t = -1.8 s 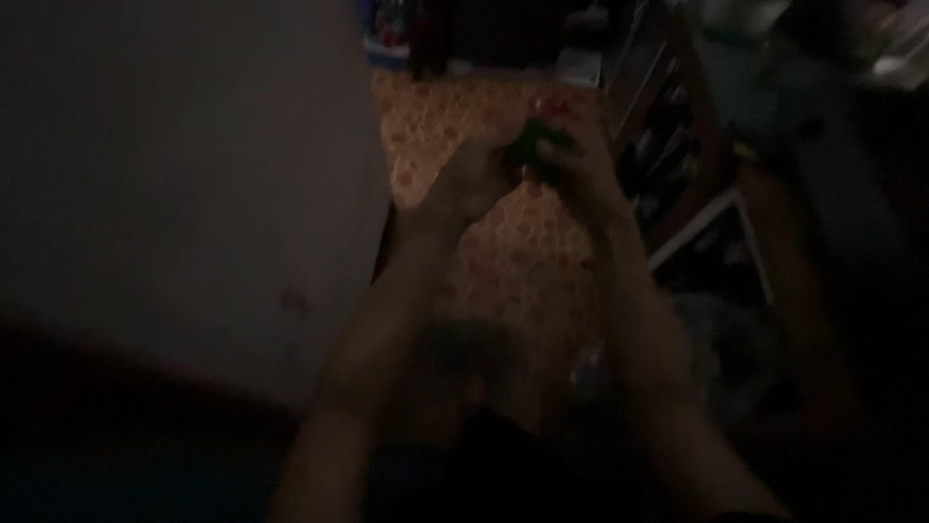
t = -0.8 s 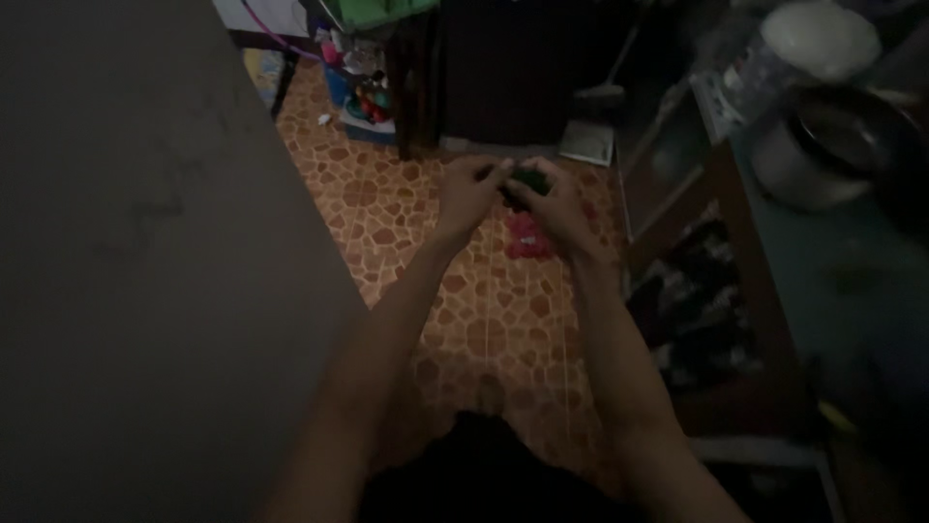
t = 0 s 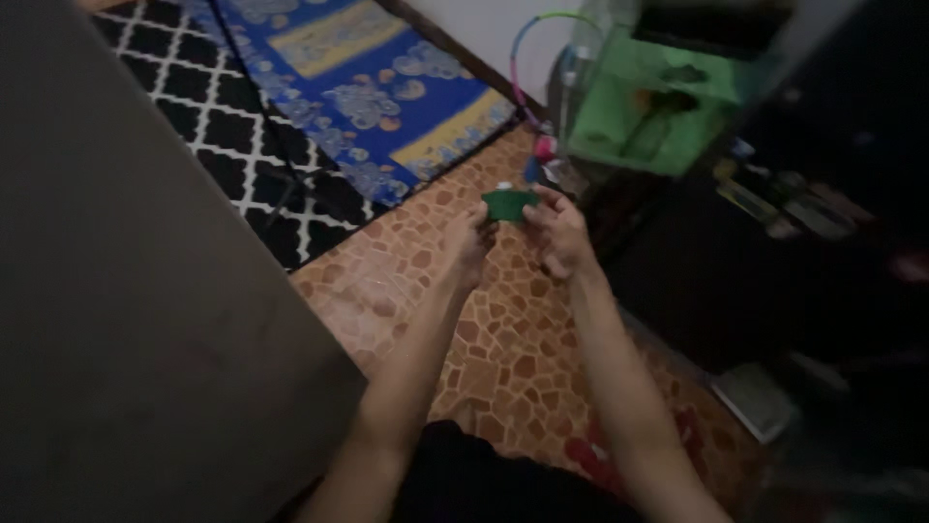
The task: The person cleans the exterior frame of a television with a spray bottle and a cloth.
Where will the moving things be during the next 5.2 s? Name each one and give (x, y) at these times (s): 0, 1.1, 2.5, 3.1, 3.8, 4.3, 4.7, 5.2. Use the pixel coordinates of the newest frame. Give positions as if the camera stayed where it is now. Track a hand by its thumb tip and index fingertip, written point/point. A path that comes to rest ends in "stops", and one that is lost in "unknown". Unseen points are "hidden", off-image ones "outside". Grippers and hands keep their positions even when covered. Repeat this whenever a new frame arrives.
green scouring pad: (508, 205) (187, 37) outside outside outside outside outside outside
left hand: (480, 203)/(490, 208) (167, 28)/(162, 38) outside outside outside outside outside outside
right hand: (529, 209)/(532, 193) (179, 34)/(177, 40) outside outside outside outside outside outside

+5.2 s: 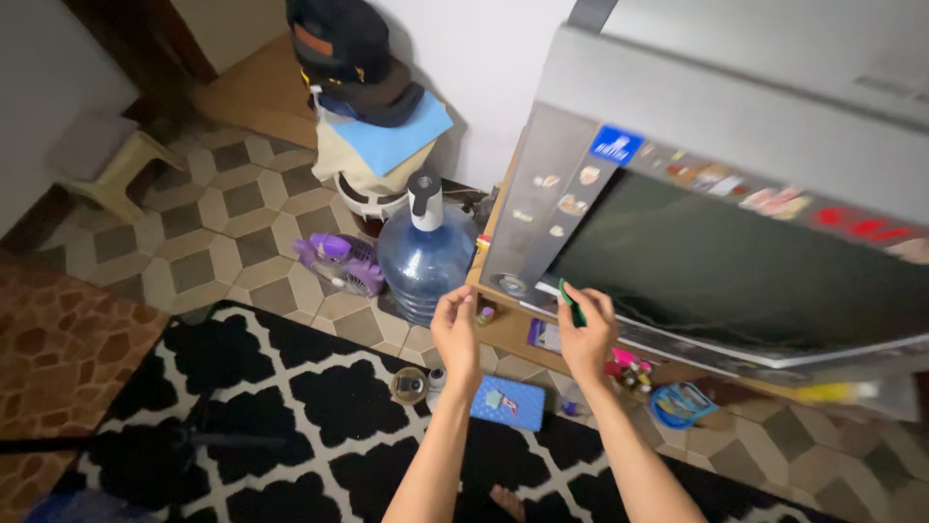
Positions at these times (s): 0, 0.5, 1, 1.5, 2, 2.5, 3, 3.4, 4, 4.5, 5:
green scouring pad: (572, 302) (537, 311) (531, 307) (532, 310) (511, 331) (437, 373) (485, 371) (596, 391) (595, 388) (532, 380) (523, 378)
spray bottle of purple cleaner: (572, 402) (572, 402) (572, 402) (572, 402) (572, 402) (572, 402) (572, 402) (572, 402) (558, 406) (541, 418) (541, 418)
beige cloth: (579, 397) (579, 397) (579, 397) (579, 397) (579, 397) (579, 397) (579, 397) (579, 397) (576, 396) (521, 414) (514, 415)
left hand: (468, 296)/(472, 288) (495, 308)/(496, 296) (507, 329)/(506, 313) (508, 333)/(509, 318) (494, 349)/(494, 335) (390, 398)/(385, 388) (461, 402)/(461, 391) (547, 406)/(550, 383) (555, 397)/(564, 386) (514, 395)/(513, 369) (517, 404)/(509, 372)
right hand: (563, 299)/(569, 283) (532, 313)/(530, 301) (532, 305)/(527, 298) (533, 309)/(527, 302) (506, 328)/(506, 321) (431, 372)/(427, 365) (483, 369)/(479, 364) (593, 389)/(592, 382) (592, 388)/(592, 381) (527, 384)/(525, 377) (519, 381)/(518, 373)

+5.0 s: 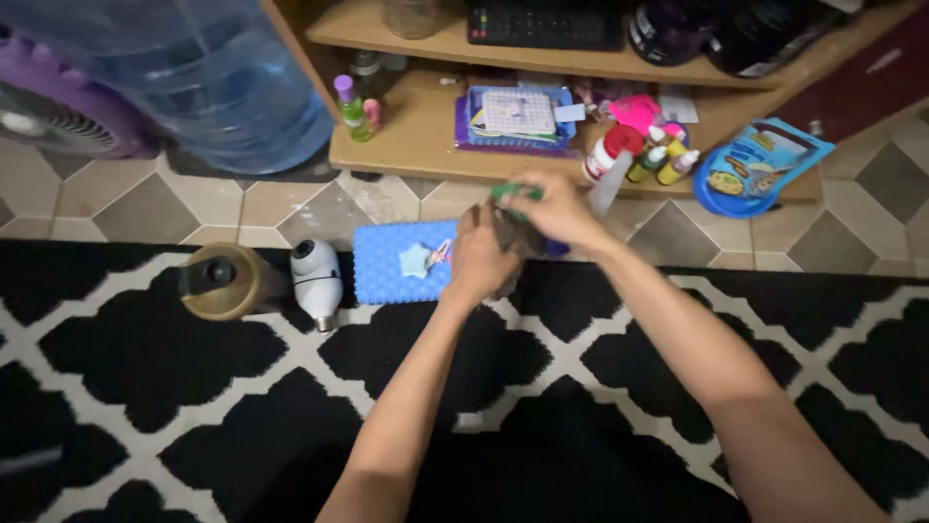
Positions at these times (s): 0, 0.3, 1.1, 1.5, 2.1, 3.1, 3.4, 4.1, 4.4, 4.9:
green scouring pad: (514, 196) (659, 148) (625, 76) (479, 78) (361, 127) (372, 125) (379, 108) outside outside outside
spray bottle of purple cleaner: (572, 228) (597, 203) (569, 145) (413, 211) (313, 293) (320, 293) (313, 267) (269, 217) (268, 215) (281, 217)
beige cloth: (512, 247) (509, 280) stops
left hand: (519, 251)/(487, 200) (614, 235)/(583, 164) (581, 67)/(587, 83) (398, 73)/(448, 98) (259, 141)/(335, 153) (271, 142)/(344, 147) (284, 133)/(340, 123) (321, 71)/(379, 67) (322, 71)/(379, 74) (324, 81)/(381, 76)
right hand: (508, 202)/(502, 189) (656, 144)/(654, 132) (632, 67)/(617, 61) (483, 67)/(464, 59) (357, 115)/(343, 118) (368, 115)/(354, 118) (382, 89)/(356, 107) outside outside outside

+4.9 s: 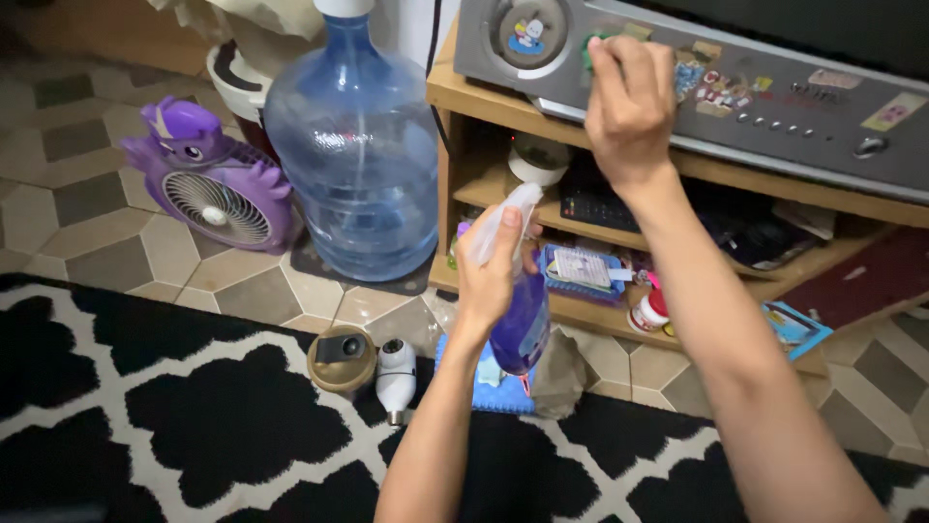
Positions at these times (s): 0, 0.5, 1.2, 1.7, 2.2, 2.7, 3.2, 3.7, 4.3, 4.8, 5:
green scouring pad: (594, 51) (575, 84) (584, 54) (572, 77) (576, 42) (566, 73) (596, 42) (600, 52) (587, 81) (609, 46) (592, 71)
left hand: (513, 212)/(537, 210) (522, 209)/(541, 204) (525, 206)/(544, 204) (522, 204)/(539, 209) (519, 205)/(537, 199) (520, 208)/(538, 200) (526, 206)/(541, 199) (529, 208)/(546, 207) (533, 212)/(550, 212) stops
right hand: (605, 72)/(597, 47) (583, 91)/(575, 74) (596, 74)/(586, 49) (580, 91)/(570, 68) (588, 71)/(578, 39) (577, 83)/(570, 60) (616, 65)/(605, 39) (616, 76)/(609, 47) (599, 103)/(588, 78) (620, 77)/(614, 47) (602, 89)/(596, 65)

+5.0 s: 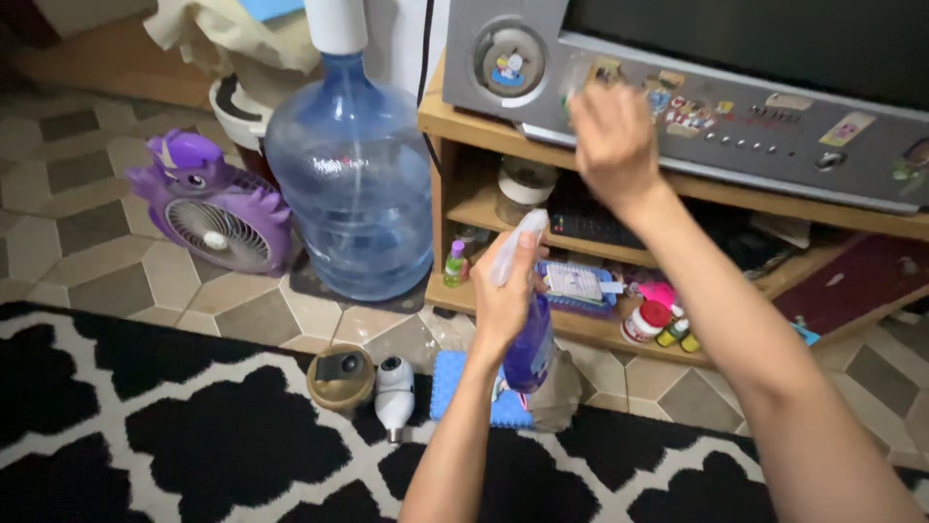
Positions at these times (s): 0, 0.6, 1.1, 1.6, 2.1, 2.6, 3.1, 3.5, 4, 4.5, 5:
green scouring pad: (572, 102) (558, 126) (571, 92) (564, 109) (562, 108) (554, 103) (563, 88) (555, 80) (576, 64) (573, 82) (573, 63)
spray bottle of purple cleaner: (527, 323) (525, 323) (527, 327) (526, 326) (525, 317) (525, 315) (531, 316) (530, 317) (529, 313) (527, 310) (524, 303)
left hand: (527, 238)/(540, 234) (527, 234)/(541, 236) (527, 236)/(542, 234) (527, 235)/(541, 234) (517, 230)/(531, 229) (512, 228)/(528, 225) (506, 228)/(524, 222) (502, 229)/(522, 224) (502, 229)/(523, 229) (504, 225)/(521, 221) (504, 220)/(523, 221)
right hand: (583, 117)/(575, 96) (567, 137)/(559, 119) (593, 111)/(580, 92) (572, 125)/(567, 104) (570, 126)/(564, 106) (561, 120)/(554, 102) (572, 100)/(564, 82) (566, 98)/(556, 77) (581, 79)/(577, 60) (583, 105)/(576, 79) (583, 84)/(577, 68)

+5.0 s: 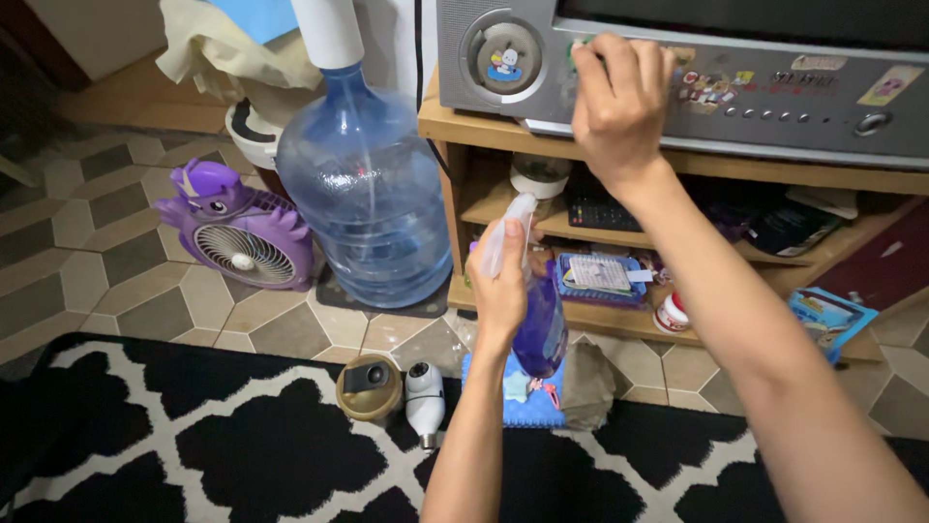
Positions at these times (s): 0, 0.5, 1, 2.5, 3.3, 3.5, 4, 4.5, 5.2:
green scouring pad: (576, 51) (576, 60) (569, 57) (561, 106) (575, 77) (563, 121) (567, 126) (570, 132) (563, 133)
spray bottle of purple cleaner: (537, 308) (536, 308) (537, 311) (533, 319) (532, 319) (532, 318) (533, 320) (539, 290) (542, 224)
left hand: (512, 224)/(533, 222) (511, 222)/(532, 221) (510, 222)/(532, 220) (514, 228)/(534, 228) (516, 230)/(532, 232) (514, 227)/(534, 230) (515, 227)/(534, 228) (533, 194)/(547, 200) (544, 108)/(549, 133)
right hand: (589, 72)/(581, 55) (595, 85)/(584, 63) (586, 89)/(573, 64) (570, 124)/(563, 103) (589, 98)/(581, 80) (573, 131)/(563, 114) (583, 146)/(570, 123) (582, 143)/(573, 129) (577, 151)/(570, 128)

